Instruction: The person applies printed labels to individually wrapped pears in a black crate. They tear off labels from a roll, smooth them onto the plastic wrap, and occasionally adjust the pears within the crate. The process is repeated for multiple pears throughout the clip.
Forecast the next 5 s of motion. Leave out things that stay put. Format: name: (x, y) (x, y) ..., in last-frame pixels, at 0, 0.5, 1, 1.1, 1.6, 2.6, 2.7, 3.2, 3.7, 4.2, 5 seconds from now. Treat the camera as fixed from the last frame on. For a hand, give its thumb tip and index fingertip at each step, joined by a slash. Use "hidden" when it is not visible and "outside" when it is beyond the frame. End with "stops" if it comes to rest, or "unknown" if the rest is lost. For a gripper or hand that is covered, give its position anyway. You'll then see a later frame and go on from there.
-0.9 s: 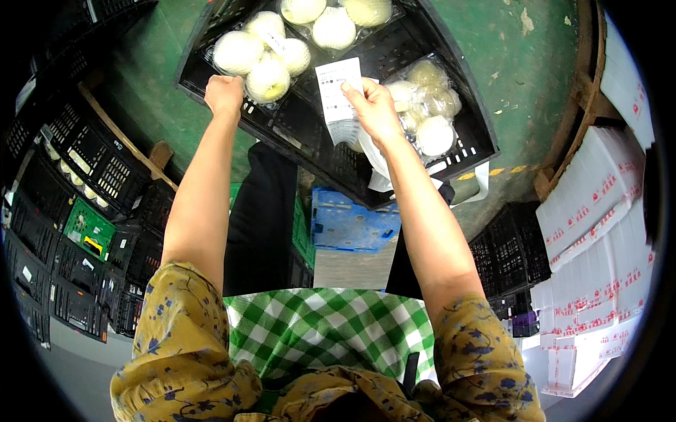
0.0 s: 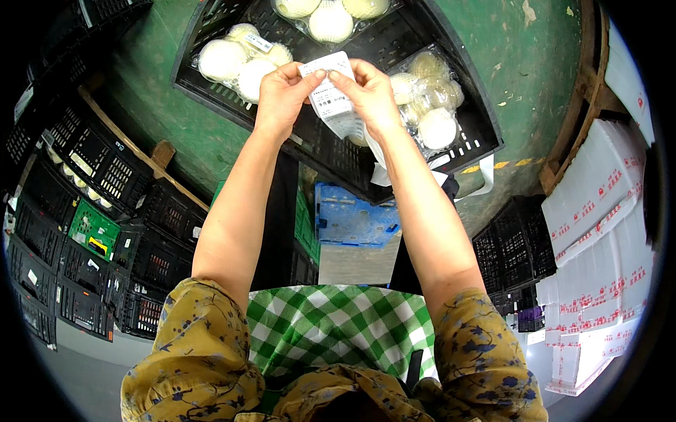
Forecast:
strip of white printed labels: (331, 93) (340, 86) (367, 50) (370, 52) (376, 54) (377, 70) (374, 76) (359, 188) (355, 267) (365, 298) (349, 290)
clear pack of four pears: (331, 12) (331, 12) (331, 12) (331, 12) (331, 12) (331, 12) (331, 12) (300, 8) (278, 21) (300, 20) (300, 20)
partly empty clear pear clamshell: (418, 124) (418, 124) (418, 124) (418, 124) (418, 124) (418, 124) (418, 124) (418, 124) (418, 124) (440, 146) (365, 113)
left hand: (321, 73)/(322, 73) (328, 62)/(328, 57) (329, 42)/(316, 28) (328, 40)/(317, 26) (329, 34)/(329, 12) (349, 40)/(365, 44) (345, 29)/(358, 28) (282, 23)/(285, 23) (236, 38)/(221, 37) (367, 96)/(361, 90) (247, 106)/(248, 106)
right hand: (333, 72)/(331, 74) (340, 67)/(340, 70) (354, 12)/(361, 16) (348, 6)/(358, 10) (350, 5)/(363, 5) (381, 59)/(380, 59) (379, 72)/(379, 72) (364, 189)/(362, 181) (360, 268)/(352, 261) (366, 300)/(360, 295) (350, 292)/(342, 285)

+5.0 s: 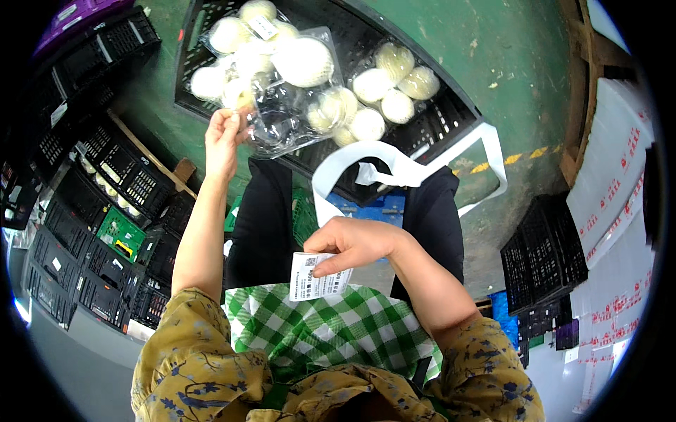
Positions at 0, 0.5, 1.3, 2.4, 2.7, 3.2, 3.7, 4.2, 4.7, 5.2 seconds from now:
strip of white printed labels: (319, 276) (312, 265) (318, 254) (331, 278) (328, 279) (323, 268) (309, 251) (276, 84) (312, 61) (301, 53)
partly empty clear pear clamshell: (294, 91) (238, 77) (170, 5) (174, 14) stops
clear pack of four pears: (350, 118) (350, 118) (350, 118) (346, 122) (351, 125) (344, 126) (286, 46) (292, 25) (290, 22) (281, 19)
left hand: (235, 113)/(237, 113) (192, 108)/(197, 109) (148, 40)/(150, 38) (310, 126)/(308, 111) (317, 121)/(317, 117) (327, 130)/(330, 121) (251, 13)/(249, 19) outside/(250, 0) outside/(254, 3) (253, 4)/(255, 4)
right hand: (318, 277)/(314, 272) (311, 266)/(311, 263) (316, 253)/(326, 244) (329, 279)/(334, 269) (331, 278)/(336, 269) (323, 269)/(334, 258) (307, 250)/(309, 245) (278, 74)/(275, 74) (320, 40)/(314, 41) (319, 3)/(315, 9)

